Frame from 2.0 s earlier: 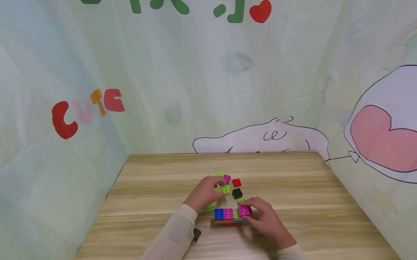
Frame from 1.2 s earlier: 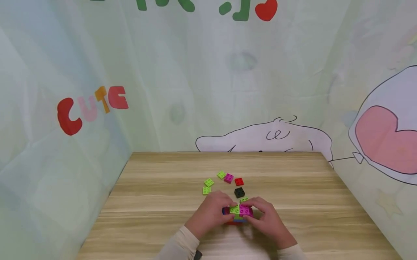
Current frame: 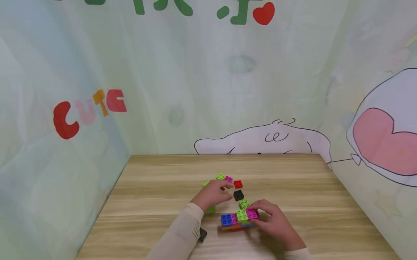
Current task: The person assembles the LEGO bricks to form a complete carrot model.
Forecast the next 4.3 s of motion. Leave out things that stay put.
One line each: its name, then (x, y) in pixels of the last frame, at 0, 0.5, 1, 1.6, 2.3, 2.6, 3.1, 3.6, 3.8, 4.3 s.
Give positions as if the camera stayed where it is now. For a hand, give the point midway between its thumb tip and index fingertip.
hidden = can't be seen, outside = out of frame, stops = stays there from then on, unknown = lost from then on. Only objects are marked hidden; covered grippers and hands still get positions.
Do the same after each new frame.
black square brick: (238, 195) (239, 194) (239, 190) (228, 211) (229, 214) stops
left hand: (226, 191) (232, 193) (231, 190) (220, 209) (222, 214) (222, 215) (221, 212) (217, 215) stops
right hand: (240, 212) (240, 213) (240, 212) (237, 212) (237, 212) (237, 212) (239, 207) (235, 201) (235, 203) (239, 206)

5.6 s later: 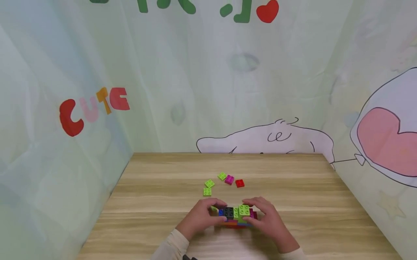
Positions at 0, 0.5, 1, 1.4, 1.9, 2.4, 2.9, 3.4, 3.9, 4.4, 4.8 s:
magenta square brick: (229, 180) (229, 180) (229, 181) (229, 181) (231, 211) (234, 212) stops
lime green flat plate: (207, 192) (207, 192) (207, 192) (207, 192) (207, 192) (207, 192) (207, 192) (207, 192) (207, 192) (210, 191) (224, 200)
left hand: (218, 209) (220, 179) (225, 180) (224, 181) (226, 209) (230, 211) (230, 211) (217, 193) (200, 189) (202, 191) (215, 201)

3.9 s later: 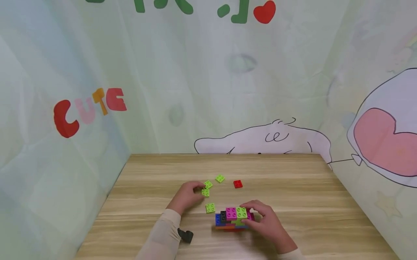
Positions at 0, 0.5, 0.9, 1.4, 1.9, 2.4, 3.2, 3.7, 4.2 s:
lime green flat plate: (205, 193) (207, 192) (221, 201) (226, 210) stops
left hand: (198, 191) (200, 192) (213, 202) (220, 210) (219, 212) (219, 215) (220, 215) (220, 211) (215, 217)
right hand: (232, 211) (231, 211) (231, 212) (231, 211) (231, 211) (231, 212) (231, 211) (231, 211) (240, 187)

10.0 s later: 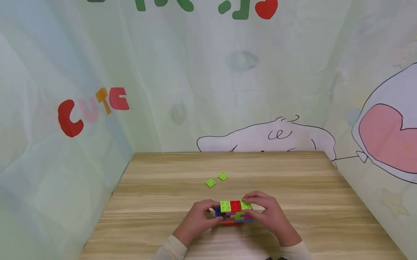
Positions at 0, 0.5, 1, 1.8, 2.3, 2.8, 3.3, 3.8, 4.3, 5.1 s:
lime green flat plate: (210, 183) (210, 183) (210, 183) (210, 182) (210, 182) (219, 202) stops
left hand: (216, 211) (214, 211) (207, 194) (203, 182) (203, 182) (212, 202) (214, 206) (214, 206) (213, 214) (208, 213)
right hand: (234, 204) (233, 207) (231, 205) (232, 206) (231, 206) (231, 206) (231, 206) (231, 206) (240, 190) (214, 182)

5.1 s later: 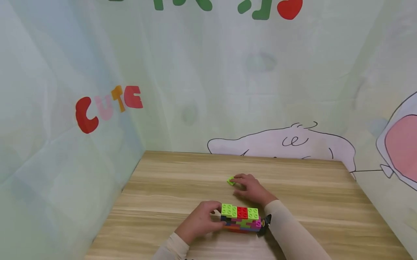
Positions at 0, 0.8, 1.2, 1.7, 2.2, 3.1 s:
black square brick: (225, 219) (225, 219) (225, 219) (225, 219) (225, 219) (234, 206)
lime green flat plate: (234, 212) (234, 212) (234, 212) (234, 212) (234, 212) (234, 196)
red flat plate: (242, 212) (242, 212) (242, 212) (242, 212) (242, 212) (243, 197)
lime green flat plate: (253, 213) (253, 213) (253, 213) (253, 213) (253, 213) (252, 198)
lime green flat plate: (227, 209) (227, 209) (227, 209) (227, 209) (227, 209) (230, 192)
lime green flat plate: (231, 181) (263, 195) (261, 211) (260, 212) (259, 211) (257, 196)
right hand: (224, 185) (251, 194) (251, 210) (249, 212) (252, 213) (248, 218)

